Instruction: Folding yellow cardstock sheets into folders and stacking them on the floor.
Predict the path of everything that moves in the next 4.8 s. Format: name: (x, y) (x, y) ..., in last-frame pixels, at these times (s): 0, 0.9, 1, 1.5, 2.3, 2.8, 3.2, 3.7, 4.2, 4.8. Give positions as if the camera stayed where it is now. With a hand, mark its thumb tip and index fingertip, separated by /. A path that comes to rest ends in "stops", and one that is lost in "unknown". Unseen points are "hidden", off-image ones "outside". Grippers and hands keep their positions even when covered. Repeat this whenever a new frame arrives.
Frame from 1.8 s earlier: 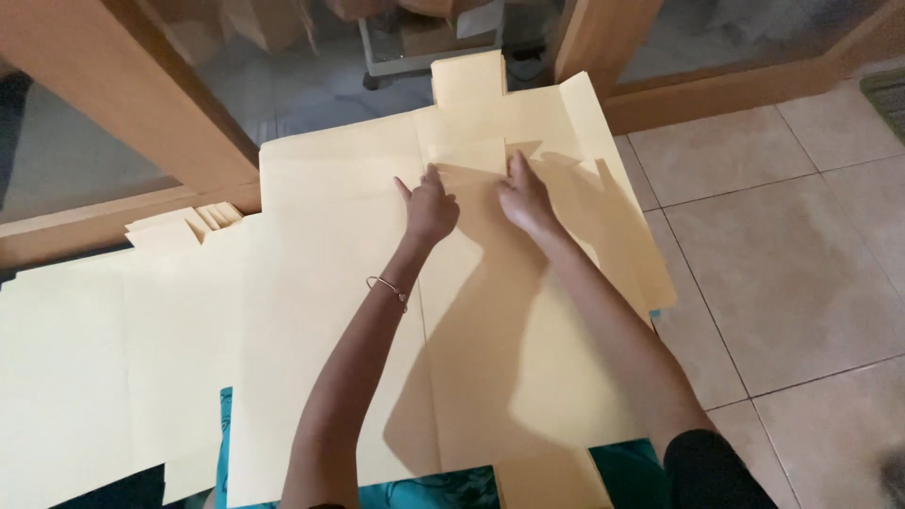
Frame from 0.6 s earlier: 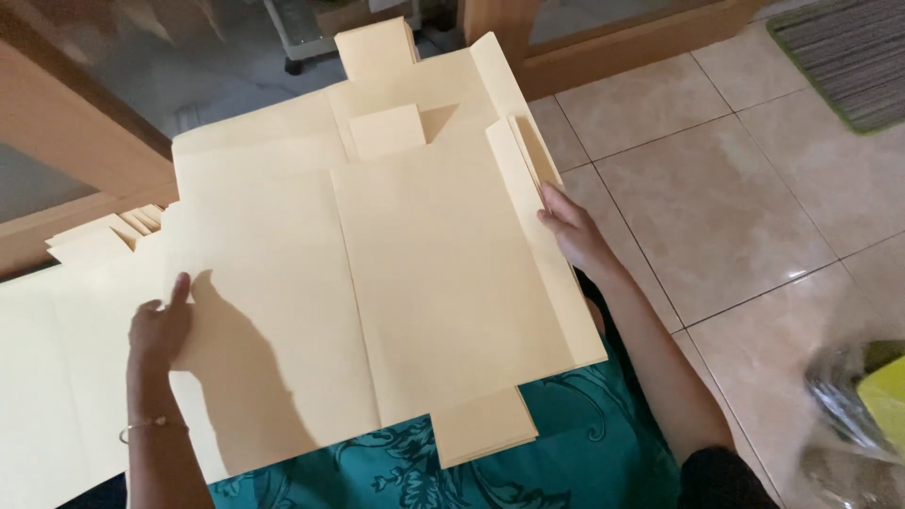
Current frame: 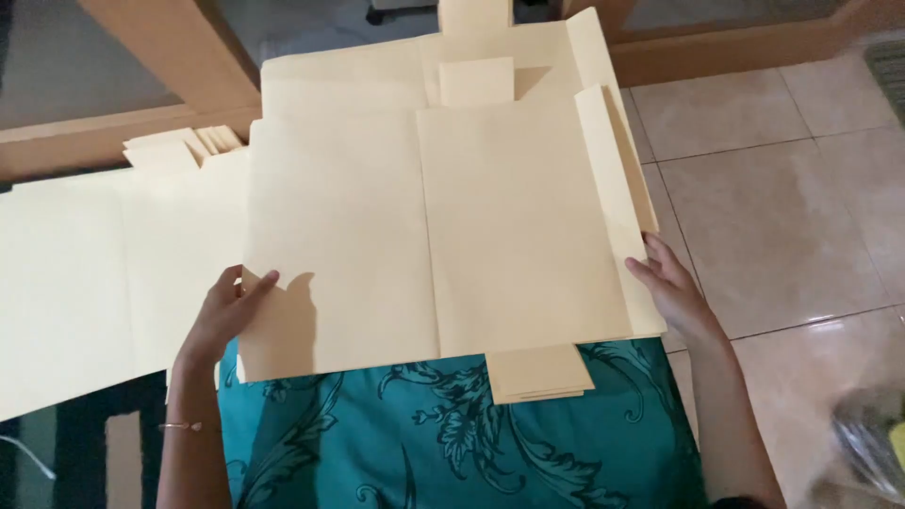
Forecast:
bunch of yellow cardstock folder sheets: (441, 233) (444, 224) (443, 228) (444, 229) (441, 246) (451, 152) (450, 149) (444, 157) stops
left hand: (271, 274)/(255, 276) (532, 449)/(508, 377) (534, 446)/(503, 378) (531, 434)/(496, 368) (248, 302)/(220, 290) (289, 222)/(267, 218) (294, 223)/(258, 215) (392, 227)/(335, 192) (328, 236)/(273, 221) (163, 357)/(184, 379)
right hand: (633, 263)/(637, 234) (617, 398)/(603, 345) (622, 396)/(604, 342) (617, 390)/(602, 337) (649, 256)/(656, 253) (636, 165)/(652, 157) (635, 170)/(657, 152) (516, 204)/(553, 158) (463, 245)/(489, 201) (197, 392)/(173, 347)

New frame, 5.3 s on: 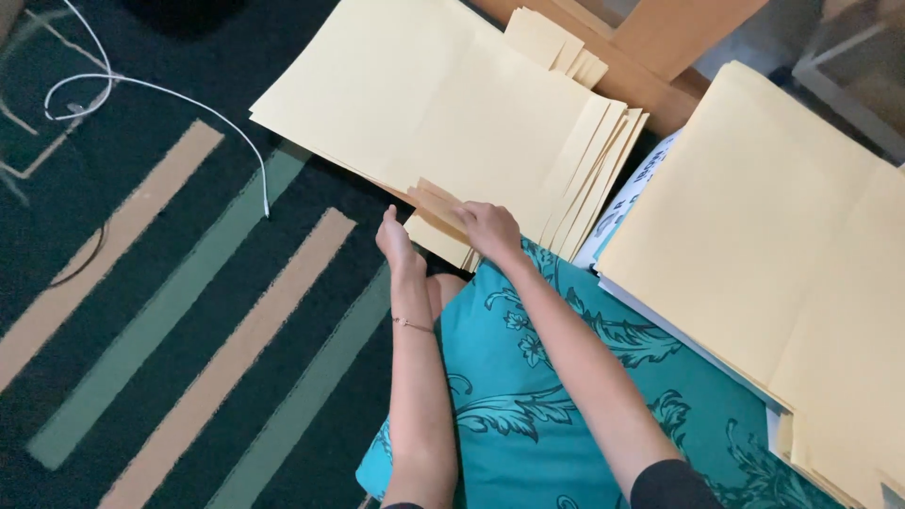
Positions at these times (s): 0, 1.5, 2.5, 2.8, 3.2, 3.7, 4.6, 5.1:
bunch of yellow cardstock folder sheets: (443, 110) (425, 112) (672, 358) (673, 366) (682, 362) (623, 345) (639, 327) (637, 318)
left hand: (389, 196)/(387, 207) (383, 195)/(378, 208) (676, 500)/(639, 462) (603, 494)/(607, 488) (713, 468)/(714, 461) (775, 291)/(799, 240) (787, 258)/(792, 201) (802, 243)/(800, 199)
right hand: (459, 206)/(456, 218) (690, 143)/(632, 138) outside/(892, 476) outside outside (823, 297)/(833, 301) (849, 291)/(899, 281) (844, 303)/(884, 276)

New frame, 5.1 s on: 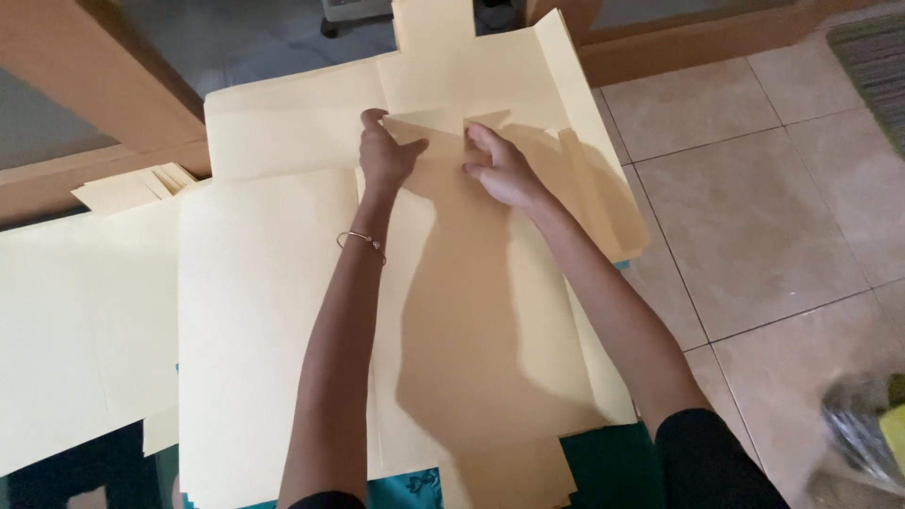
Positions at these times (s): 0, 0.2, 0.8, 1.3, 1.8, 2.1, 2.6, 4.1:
bunch of yellow cardstock folder sheets: (389, 311) (380, 313) (372, 302) (371, 307) (375, 312) (375, 294) (372, 289) (385, 311)
left hand: (425, 144)/(386, 117) (434, 148)/(401, 137) (412, 120)/(390, 115) (428, 154)/(360, 145) (423, 172)/(388, 154) (408, 163)/(374, 134) (412, 402)/(344, 359) outside/(452, 455)
right hand: (469, 172)/(474, 124) (513, 151)/(536, 112) (541, 151)/(543, 123) (544, 181)/(546, 155) (536, 203)/(540, 195) (548, 194)/(543, 184) (629, 377)/(635, 350) (553, 486)/(561, 417)

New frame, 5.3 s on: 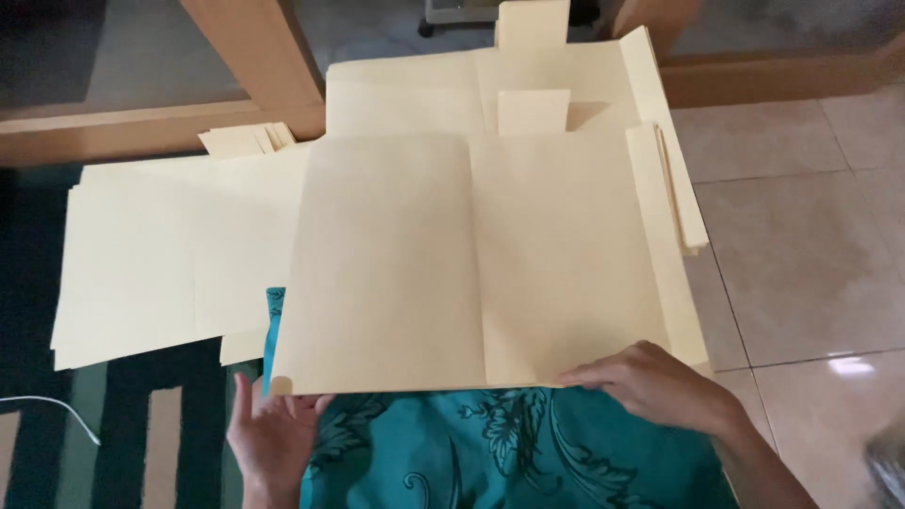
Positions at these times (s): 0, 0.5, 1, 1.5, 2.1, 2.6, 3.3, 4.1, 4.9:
bunch of yellow cardstock folder sheets: (488, 262) (486, 256) (493, 254) (476, 238) (490, 246) (495, 241) (498, 138) (495, 143) (500, 147)
left hand: (241, 371)/(302, 349) (330, 283)/(300, 275) (343, 288)/(319, 260) (328, 287)/(306, 235) (329, 280)/(303, 249) (339, 291)/(316, 280) (351, 191)/(326, 162) (368, 191)/(318, 174) (500, 225)/(471, 184)
right hand: (598, 387)/(565, 375) (469, 298)/(467, 251) (347, 245)/(349, 194) (376, 141)/(334, 87) (397, 199)/(408, 150) (664, 263)/(678, 268) (655, 160)/(668, 150) (650, 169)/(677, 159) (540, 234)/(563, 195)

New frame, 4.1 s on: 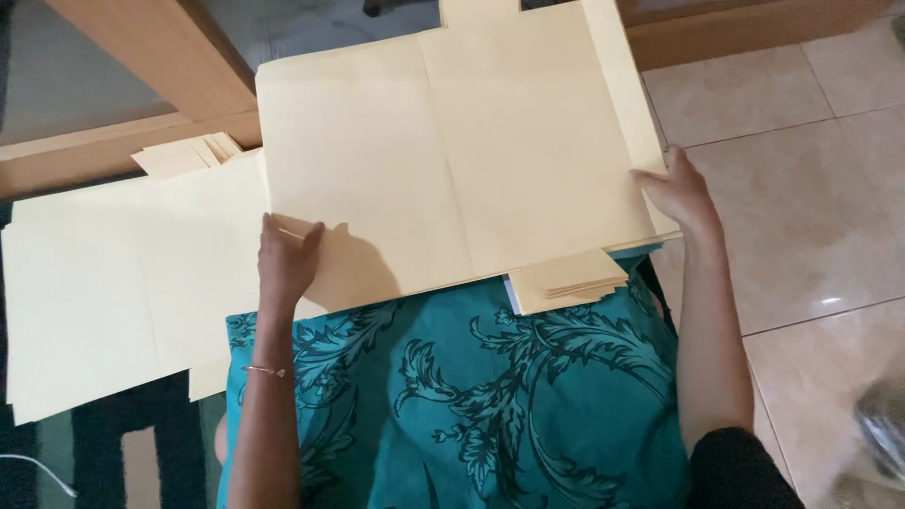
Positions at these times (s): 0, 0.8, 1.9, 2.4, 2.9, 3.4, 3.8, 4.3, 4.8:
bunch of yellow cardstock folder sheets: (458, 156) (460, 97) stops
bunch of yellow cardstock folder sheets: (149, 276) (149, 276) (149, 276) (145, 278) (135, 287) (54, 355) (56, 310) (355, 270) (441, 310)
left hand: (318, 225)/(259, 211) (469, 256)/(431, 212) (152, 382)/(198, 389) (115, 400)/(170, 379) (139, 346)/(147, 348) (38, 441)/(46, 436) (62, 455)/(50, 452) (340, 476)/(349, 442) (466, 465)/(488, 460)
right hand: (637, 171)/(667, 155) (514, 267)/(538, 215) (219, 397)/(185, 350) (183, 362)/(191, 364) (108, 398)/(118, 401) (118, 284)/(196, 269) (166, 244)/(175, 204) (560, 271)/(554, 223) (640, 302)/(638, 267)

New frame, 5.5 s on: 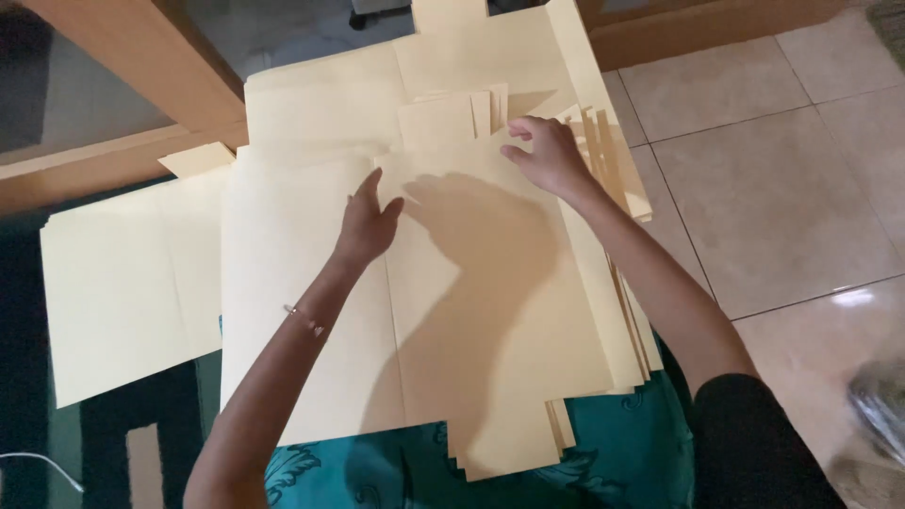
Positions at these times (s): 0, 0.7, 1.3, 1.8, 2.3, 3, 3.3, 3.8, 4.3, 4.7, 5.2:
bunch of yellow cardstock folder sheets: (410, 290) (415, 262) (422, 263) (427, 256) (428, 250) (418, 244) (424, 247) (414, 241) (395, 237) (380, 227) (385, 211)
left hand: (399, 206)/(379, 176) (453, 152)/(417, 113) (462, 141)/(435, 109) (524, 124)/(525, 89) (564, 115)/(573, 109) (556, 144)/(539, 103) (453, 312)/(415, 268) (501, 415)/(462, 365) (494, 428)/(455, 372) (316, 373)/(323, 354) (267, 321)/(252, 313)
right hand: (507, 154)/(511, 131) (491, 112)/(498, 103) (484, 131)/(505, 96) (592, 309)/(598, 249) (598, 353)/(591, 295) (621, 300)/(638, 264) (651, 351)/(675, 303) (544, 426)/(552, 363) (535, 382)/(519, 357) (530, 366)/(533, 337) (546, 302)/(575, 255)

